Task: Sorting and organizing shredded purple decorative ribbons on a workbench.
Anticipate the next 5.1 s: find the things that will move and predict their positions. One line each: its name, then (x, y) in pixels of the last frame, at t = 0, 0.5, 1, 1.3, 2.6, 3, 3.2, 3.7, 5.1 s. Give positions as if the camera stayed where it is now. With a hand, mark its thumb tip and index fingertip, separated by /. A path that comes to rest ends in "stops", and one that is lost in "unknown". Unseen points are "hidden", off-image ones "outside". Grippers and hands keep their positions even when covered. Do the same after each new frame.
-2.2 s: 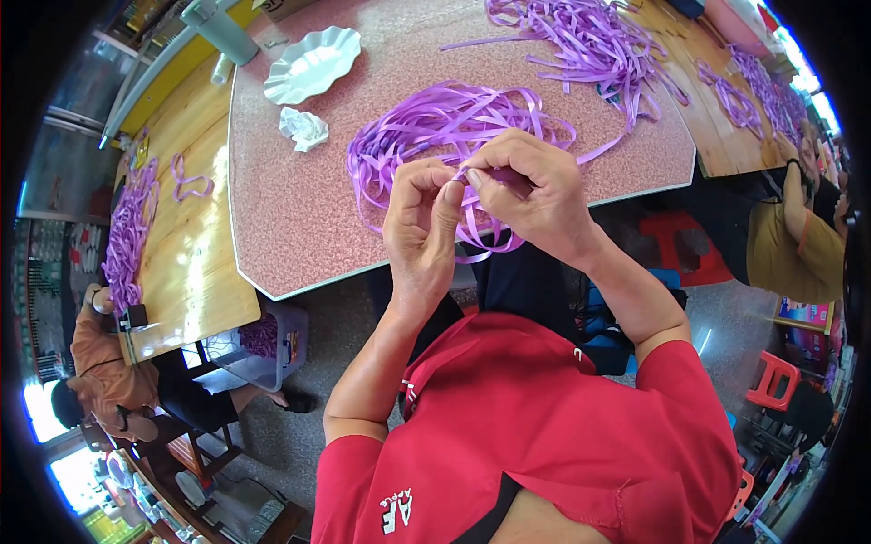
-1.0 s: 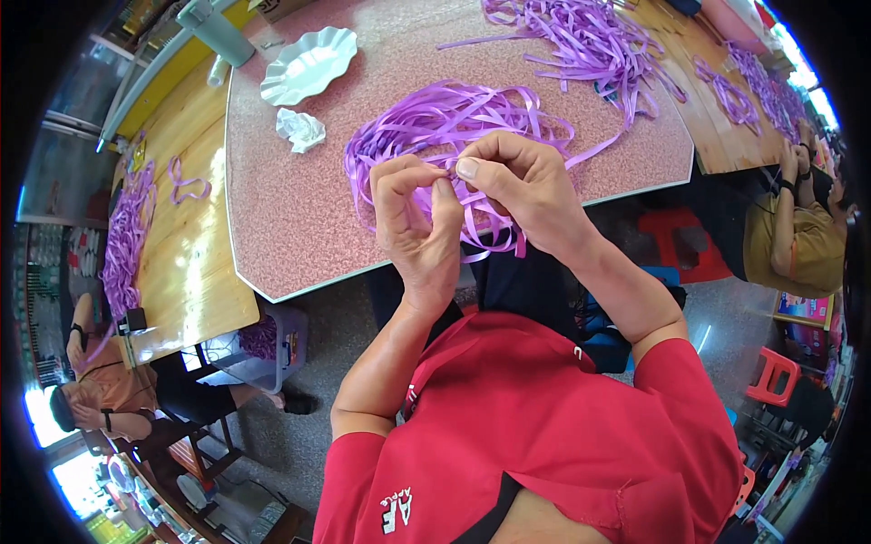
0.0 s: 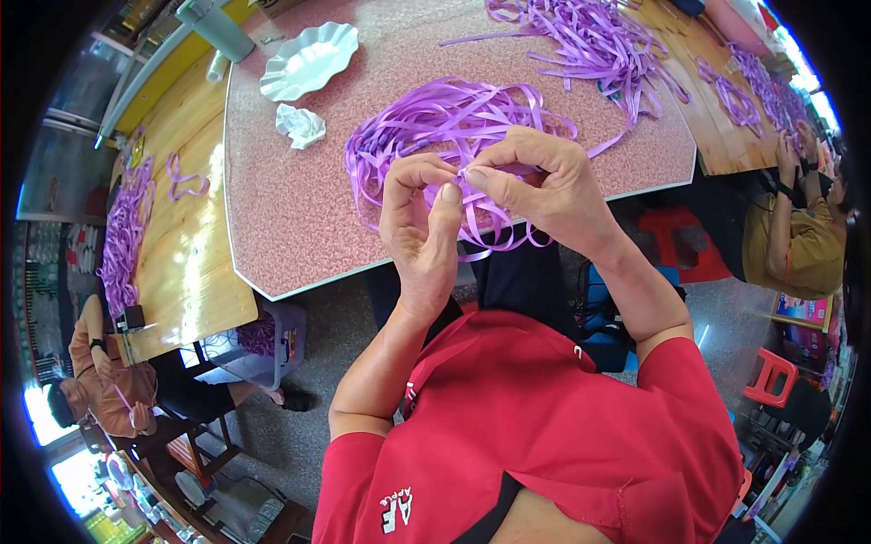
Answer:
purple satin ribbon strand: (467, 184) (472, 188) (475, 186) (484, 190) (497, 183) (498, 194) (495, 202) (484, 196) (475, 195)
left hand: (456, 190)/(444, 178) (456, 190)/(446, 180) (464, 191)/(453, 186) (466, 193)/(449, 182) (412, 185)/(442, 211) (464, 182)/(487, 215) (452, 185)/(478, 206) (467, 202)/(462, 189) (459, 189)/(456, 183)
right hand: (479, 180)/(475, 175) (484, 180)/(479, 175) (489, 182)/(477, 168) (497, 188)/(489, 175) (560, 179)/(544, 175) (497, 214)/(483, 188) (500, 199)/(496, 188) (500, 197)/(498, 184) (488, 200)/(489, 192)

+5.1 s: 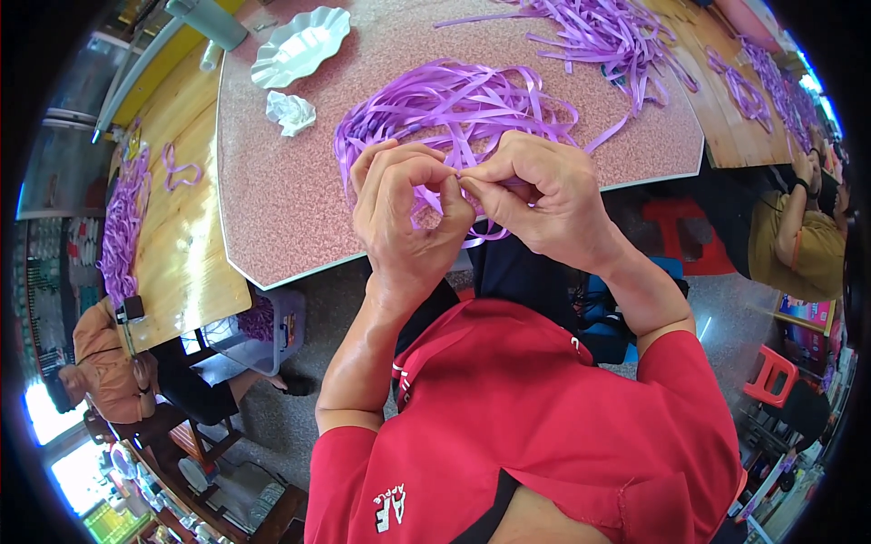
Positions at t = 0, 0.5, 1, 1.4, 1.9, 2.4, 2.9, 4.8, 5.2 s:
purple satin ribbon strand: (463, 184) (468, 175) (526, 172) (494, 178) (474, 196) (493, 140) (539, 142) (474, 167) (569, 151)
left hand: (447, 177)/(442, 172) (321, 191)/(319, 184) (502, 212)/(501, 167) (489, 203)/(493, 207) (445, 203)/(452, 209) (256, 206)/(267, 213) (218, 226)/(225, 234) (389, 154)/(426, 116) (247, 204)/(225, 201)
right hand: (476, 189)/(477, 181) (548, 163)/(532, 157) (540, 146)/(518, 140) (511, 178)/(499, 140) (503, 206)/(503, 189) (660, 140)/(659, 136) (674, 131)/(670, 130) (551, 148)/(530, 126) (724, 112)/(703, 64)

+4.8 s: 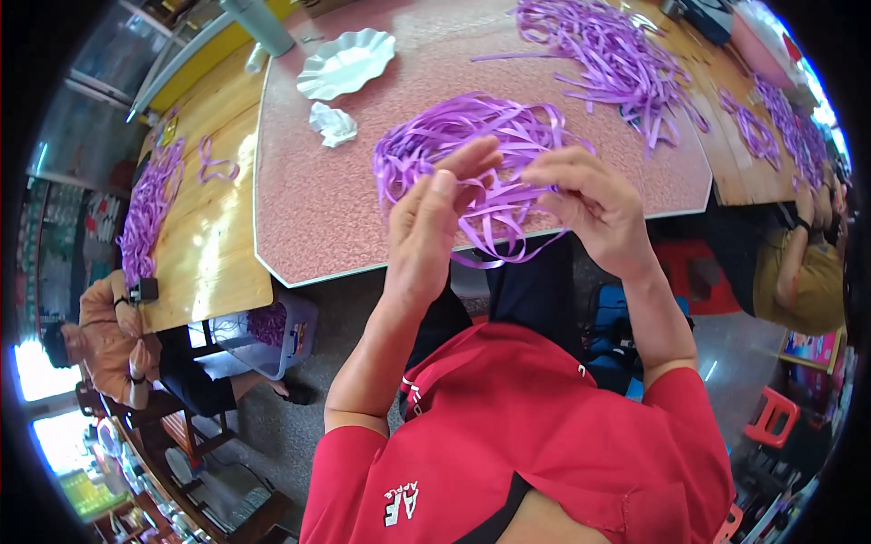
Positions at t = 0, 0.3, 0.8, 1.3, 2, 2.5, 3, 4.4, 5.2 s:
purple satin ribbon strand: (506, 190) (588, 183) (597, 186) (629, 186) (542, 145) (526, 151) (500, 184) (516, 194) (532, 175)
left hand: (435, 170)/(468, 142) (290, 199)/(266, 194) (662, 293)/(662, 220) (665, 180)/(695, 170) (352, 128)/(380, 111) (359, 136)/(387, 118) (520, 199)/(511, 204) (483, 164)/(489, 163) (505, 177)/(508, 166)
right hand: (573, 179)/(557, 159) (723, 150)/(706, 107) (717, 206)/(714, 151) (713, 245)/(718, 204) (755, 205)/(751, 188) (758, 181)/(754, 168) (528, 184)/(515, 164) (541, 176)/(537, 155) (531, 185)/(530, 168)

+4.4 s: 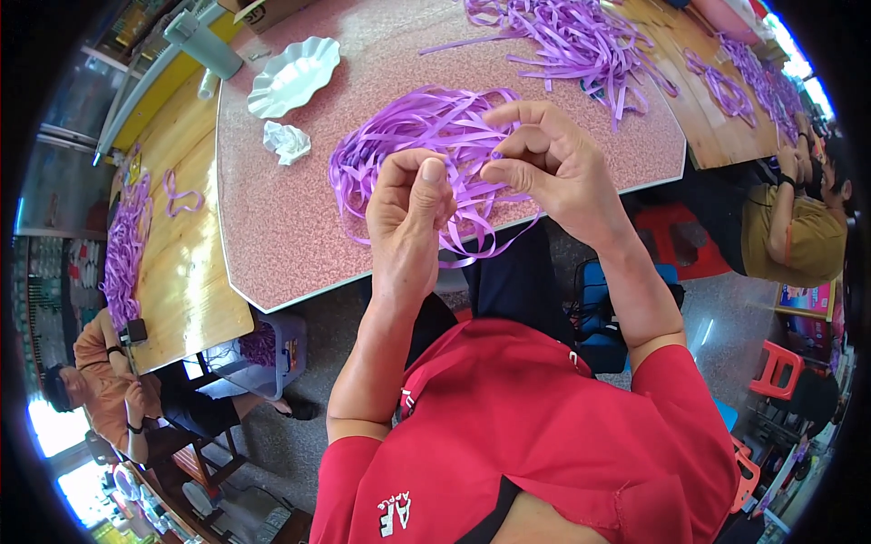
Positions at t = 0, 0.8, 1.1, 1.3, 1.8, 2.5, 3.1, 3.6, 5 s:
purple satin ribbon strand: (470, 190) (485, 167) (483, 167) (485, 165) (484, 175) (475, 176) (479, 185) (487, 192) (477, 211)
left hand: (429, 164)/(436, 162) (455, 174)/(458, 161) (451, 175)/(457, 171) (459, 176)/(464, 171) (467, 183)/(469, 179) (468, 181)/(467, 177) (474, 194)/(467, 185) (484, 196)/(471, 189) (480, 212)/(468, 202)
right hand: (494, 167)/(487, 144) (484, 178)/(481, 161) (497, 168)/(482, 147) (494, 170)/(479, 145) (497, 179)/(481, 158) (487, 179)/(476, 167) (499, 188)/(491, 175) (505, 196)/(497, 185) (493, 225)/(489, 201)

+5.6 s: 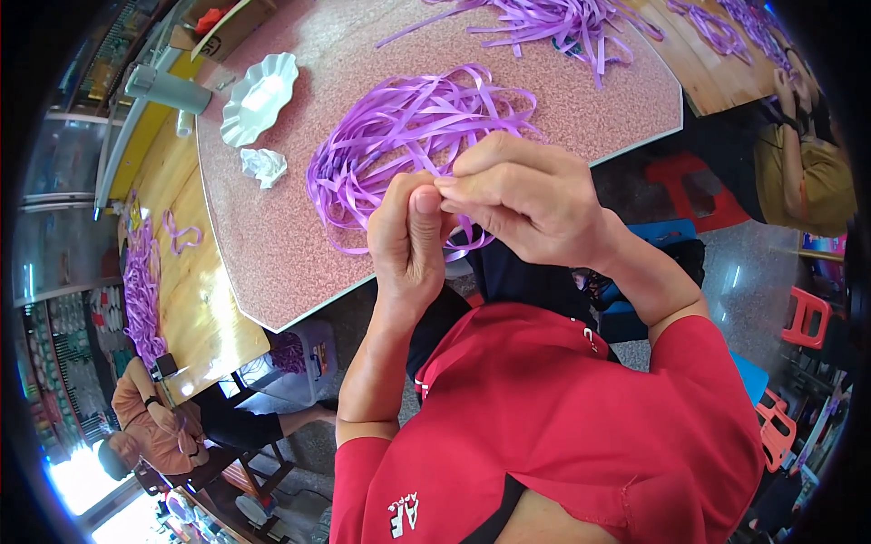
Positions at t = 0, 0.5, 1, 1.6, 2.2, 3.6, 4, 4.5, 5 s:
purple satin ribbon strand: (446, 197) (451, 179) hidden hidden hidden hidden hidden hidden hidden
left hand: (427, 192)/(446, 197) (435, 194)/(455, 190) (318, 162)/(300, 150) (317, 210)/(292, 197) (322, 203)/(291, 194) (329, 200)/(295, 193) (328, 198)/(294, 192) (337, 186)/(308, 170) outside
right hand: (451, 207)/(449, 192) (470, 182)/(451, 165) (442, 75)/(420, 39) (581, 11)/(584, 8) outside unknown

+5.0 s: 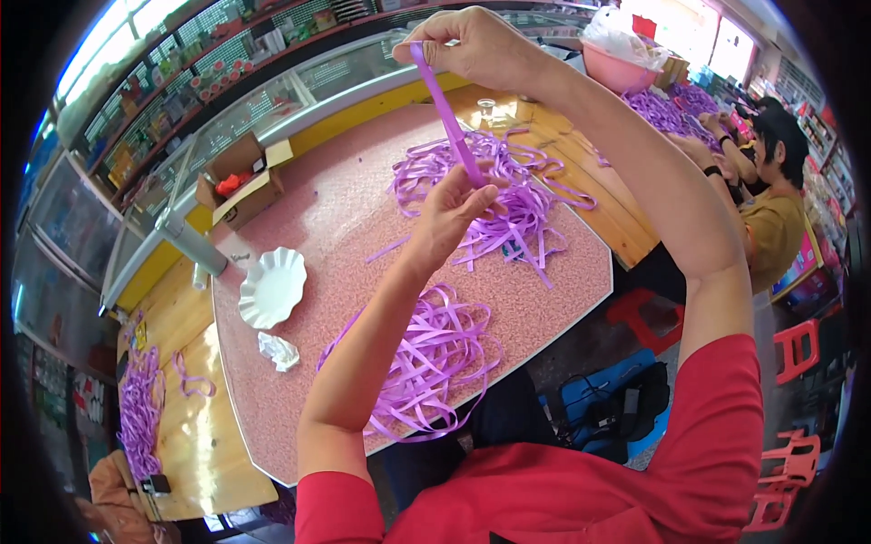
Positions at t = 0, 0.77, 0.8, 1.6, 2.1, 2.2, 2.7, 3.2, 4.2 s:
purple satin ribbon strand: (453, 129) (422, 143) (416, 153) (367, 297) (364, 282) (369, 280) (354, 297) (359, 302) (354, 273)
left hand: (493, 189)/(487, 163) (408, 164)/(418, 148) (408, 173)/(424, 160) (362, 292)/(368, 294) (300, 305)/(283, 297) (306, 311)/(289, 300) (333, 285)/(362, 307) (333, 296)/(352, 308) (337, 275)/(354, 286)
right hand: (401, 48)/(428, 58) (425, 122)/(421, 115) (420, 131)/(417, 123) (373, 300)/(363, 285) (356, 283)/(361, 278) (360, 282)/(366, 277) (352, 296)/(349, 289) (367, 304)/(364, 297) (352, 280)/(352, 273)

